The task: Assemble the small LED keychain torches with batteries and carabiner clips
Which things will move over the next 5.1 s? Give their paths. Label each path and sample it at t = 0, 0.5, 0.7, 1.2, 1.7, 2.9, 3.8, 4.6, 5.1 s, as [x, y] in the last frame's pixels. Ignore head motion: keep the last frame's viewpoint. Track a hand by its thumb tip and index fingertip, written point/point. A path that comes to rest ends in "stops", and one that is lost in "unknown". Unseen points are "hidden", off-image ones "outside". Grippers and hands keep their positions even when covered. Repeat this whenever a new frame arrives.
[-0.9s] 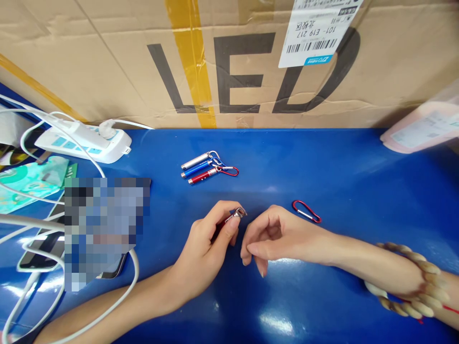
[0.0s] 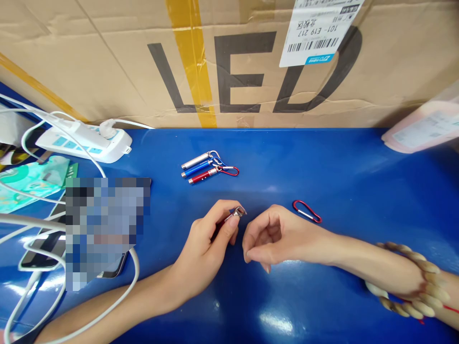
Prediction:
red LED torch body: [229, 218] [230, 217] [230, 217] [227, 214] [224, 211] [234, 239] [235, 232] [231, 220] [230, 219]
silver torch end cap: [240, 210] [240, 210] [240, 210] [236, 207] [234, 205] [254, 237] [262, 217] [259, 198] [256, 199]
left hand: [235, 216]/[243, 215] [235, 215]/[243, 214] [235, 216]/[243, 215] [234, 211]/[239, 212] [231, 209]/[238, 208] [255, 242]/[260, 243] [250, 233]/[251, 225] [233, 219]/[240, 216] [231, 218]/[238, 218]
right hand: [245, 258]/[247, 260] [245, 267]/[244, 265] [245, 268]/[242, 263] [240, 243]/[231, 246] [245, 227]/[249, 243] [263, 238]/[254, 239] [270, 226]/[258, 217] [267, 204]/[256, 202] [261, 202]/[251, 189]

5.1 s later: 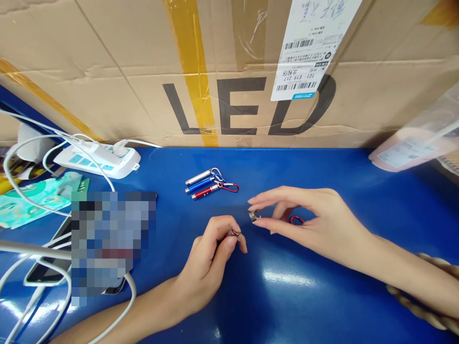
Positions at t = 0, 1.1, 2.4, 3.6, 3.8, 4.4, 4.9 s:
red LED torch body: [230, 234] [234, 245] [243, 263] [240, 248] [239, 244] [239, 243] [242, 247]
silver torch end cap: [254, 215] [251, 234] [255, 260] [248, 246] [247, 241] [252, 241] [253, 245]
left hand: [232, 233]/[238, 233] [242, 244]/[238, 234] [251, 261]/[261, 269] [245, 247]/[257, 225] [242, 243]/[258, 236] [242, 245]/[256, 247] [244, 248]/[253, 253]
right hand: [259, 218]/[249, 206] [255, 234]/[257, 236] [254, 257]/[266, 263] [244, 242]/[267, 268] [245, 240]/[264, 267] [260, 229]/[266, 232] [268, 234]/[269, 239]

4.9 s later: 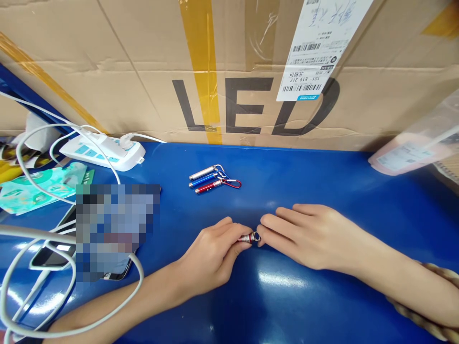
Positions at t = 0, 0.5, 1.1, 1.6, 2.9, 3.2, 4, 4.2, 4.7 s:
red LED torch body: [244, 239] [243, 241] [245, 250] [246, 245] [246, 236] [246, 238] [240, 226] [235, 224] [241, 232]
silver torch end cap: [255, 237] [257, 239] [257, 250] [252, 242] [257, 234] [255, 236] [251, 224] [247, 223] [255, 233]
left hand: [247, 239]/[255, 245] [249, 242]/[253, 244] [249, 250]/[248, 263] [245, 241]/[254, 245] [247, 234]/[258, 241] [243, 234]/[262, 232] [240, 226]/[255, 222] [238, 223]/[251, 218] [245, 233]/[257, 231]
right hand: [271, 226]/[270, 232] [273, 229]/[273, 235] [268, 233]/[272, 245] [255, 240]/[260, 260] [261, 230]/[266, 244] [248, 241]/[268, 266] [249, 229]/[258, 231] [259, 227]/[253, 222] [263, 232]/[262, 238]

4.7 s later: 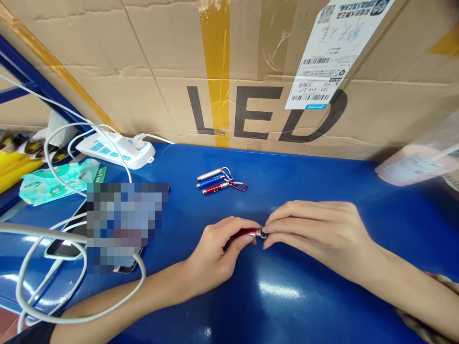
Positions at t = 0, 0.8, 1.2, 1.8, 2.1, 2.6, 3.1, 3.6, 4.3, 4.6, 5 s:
red LED torch body: [247, 232] [249, 246] [248, 242] [250, 238] [255, 243] [250, 237] [250, 232] [249, 231] [254, 241] [252, 238] [250, 233]
silver torch end cap: [263, 233] [262, 244] [259, 240] [263, 236] [264, 241] [261, 237] [259, 230] [260, 230] hidden hidden hidden
left hand: [251, 233]/[263, 232] [254, 245]/[257, 254] [252, 239]/[259, 244] [254, 238]/[262, 237] [252, 242]/[255, 254] [250, 238]/[261, 240] [250, 233]/[262, 226] [251, 232]/[259, 233] [250, 239]/[261, 239] [244, 238]/[266, 232] [249, 234]/[266, 228]
right hand: [270, 233]/[269, 239] [262, 240]/[268, 248] [254, 238]/[264, 244] [262, 236]/[271, 239] [268, 236]/[264, 252] [260, 235]/[269, 257] [258, 231]/[260, 241] [260, 232]/[272, 242] [256, 238]/[270, 264] [253, 235]/[265, 260] [253, 230]/[263, 253]

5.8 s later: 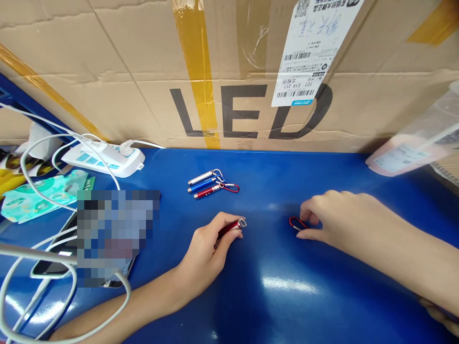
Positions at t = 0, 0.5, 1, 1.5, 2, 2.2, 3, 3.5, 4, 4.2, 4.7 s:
red LED torch body: [228, 228] [225, 222] [223, 224] [221, 230] [222, 232] [224, 233] [231, 232] [239, 236] [225, 219] [223, 210] [205, 191]
silver torch end cap: [242, 223] [229, 213] [227, 215] [225, 217] [224, 217] [227, 218] [239, 226] [246, 232] [236, 215] [232, 205] [214, 186]
red carabiner clip: [298, 225] [246, 238] [243, 248] [238, 237] [240, 243] [242, 244] [252, 221] [248, 225] [243, 212] [237, 206] [222, 193]
left hand: [236, 227]/[244, 225] [230, 220]/[232, 239] [226, 219]/[229, 239] [237, 227]/[225, 235] [236, 230]/[224, 236] [236, 232]/[226, 238] [237, 231]/[235, 249] [240, 238]/[243, 253] [231, 218]/[235, 215] [221, 213]/[230, 202] [209, 202]/[213, 193]
right hand: [297, 234]/[309, 225] [265, 242]/[265, 242] [254, 248]/[259, 249] [245, 239]/[246, 238] [243, 250]/[243, 246] [242, 250]/[244, 247] [255, 222]/[249, 219] [254, 225]/[249, 220] [251, 217]/[240, 209] [251, 213]/[241, 211] [251, 217]/[241, 214]

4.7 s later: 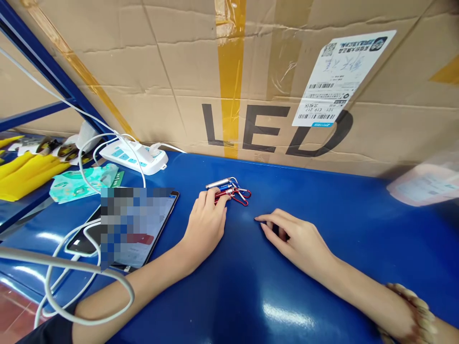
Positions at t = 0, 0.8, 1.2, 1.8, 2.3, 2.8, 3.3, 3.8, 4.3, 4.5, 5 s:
red LED torch body: [222, 196] [219, 195] [221, 194] [239, 212] [262, 238] [258, 240] [262, 243] [265, 235] [265, 234] [266, 230] [268, 228]
silver torch end cap: [231, 192] hidden hidden hidden hidden [272, 243] [276, 245] [282, 235] [281, 234] [283, 232] [284, 230]
red carabiner clip: [240, 199] [235, 191] [233, 190] [259, 205] [269, 223] [283, 248] [286, 242] [289, 236] [290, 237] [292, 234] [293, 233]
left hand: [225, 206]/[229, 198] [232, 209]/[229, 194] [224, 207]/[229, 200] [230, 217]/[237, 217] [252, 232]/[249, 235] [247, 223]/[242, 225] [249, 234]/[249, 229] [246, 229]/[251, 221] [238, 219]/[247, 220] stops
right hand: [265, 226]/[255, 222] [263, 228]/[253, 224] [264, 228]/[253, 224] [264, 227]/[256, 226] [255, 242]/[254, 237] [254, 245]/[248, 239] [253, 251]/[254, 247] [257, 241]/[253, 239] [256, 240]/[251, 236] [258, 235]/[252, 233] [259, 229]/[254, 230]

